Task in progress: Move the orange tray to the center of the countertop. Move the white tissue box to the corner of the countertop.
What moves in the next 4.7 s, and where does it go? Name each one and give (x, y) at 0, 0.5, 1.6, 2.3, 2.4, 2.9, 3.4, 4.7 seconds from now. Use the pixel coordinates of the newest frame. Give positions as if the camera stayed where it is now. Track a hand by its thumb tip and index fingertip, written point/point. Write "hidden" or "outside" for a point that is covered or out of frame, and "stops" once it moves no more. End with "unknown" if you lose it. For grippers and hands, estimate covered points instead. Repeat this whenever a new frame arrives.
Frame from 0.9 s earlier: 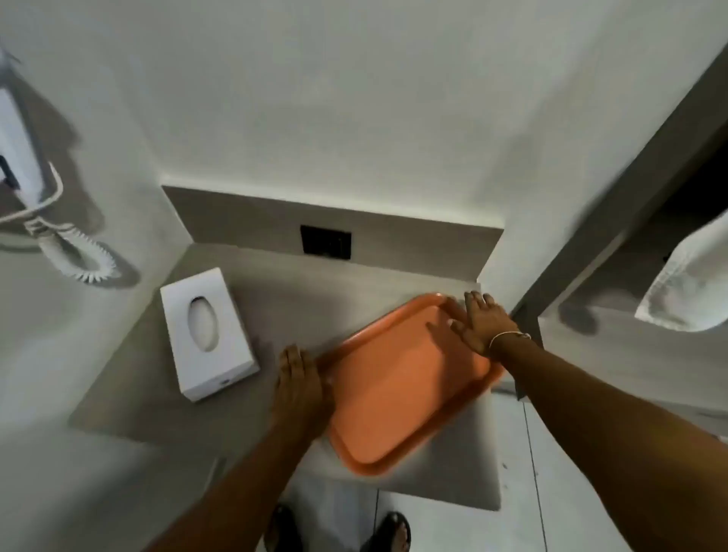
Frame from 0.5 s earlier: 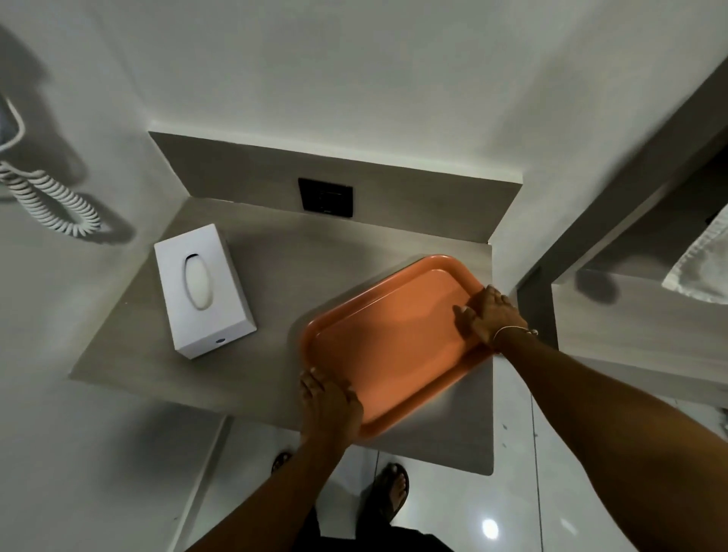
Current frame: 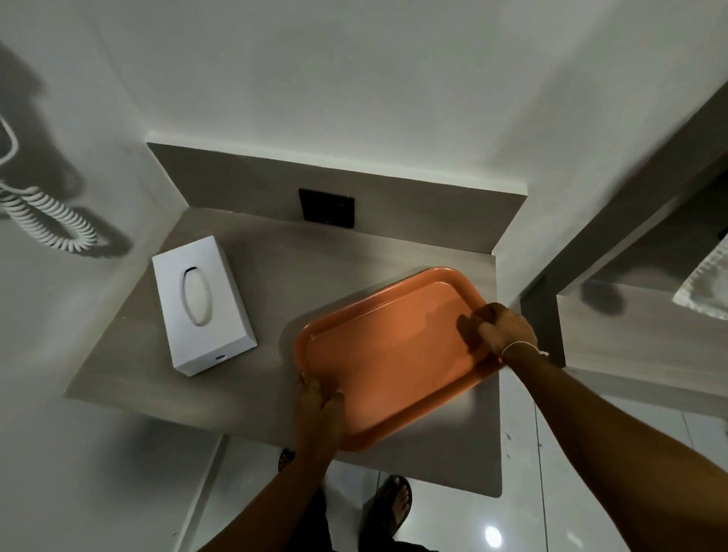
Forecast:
orange plastic tray: (396, 355) (375, 303) (372, 282) (377, 279) stops
white tissue box: (202, 304) (202, 304) (202, 304) (202, 304) (202, 304) (201, 302) (198, 277) (171, 239)
left hand: (341, 393)/(324, 373) (304, 295)/(299, 280) (307, 348)/(305, 319) (246, 307)/(237, 276) (201, 308)/(188, 284) (185, 321)/(162, 298) (162, 280)/(156, 266) (154, 333)/(134, 317)
right hand: (464, 316)/(475, 318) (458, 303)/(463, 312) (387, 350)/(411, 322) (310, 312)/(330, 279) (264, 306)/(277, 270) (212, 309)/(215, 273) (210, 293)/(218, 256) (184, 325)/(173, 289)

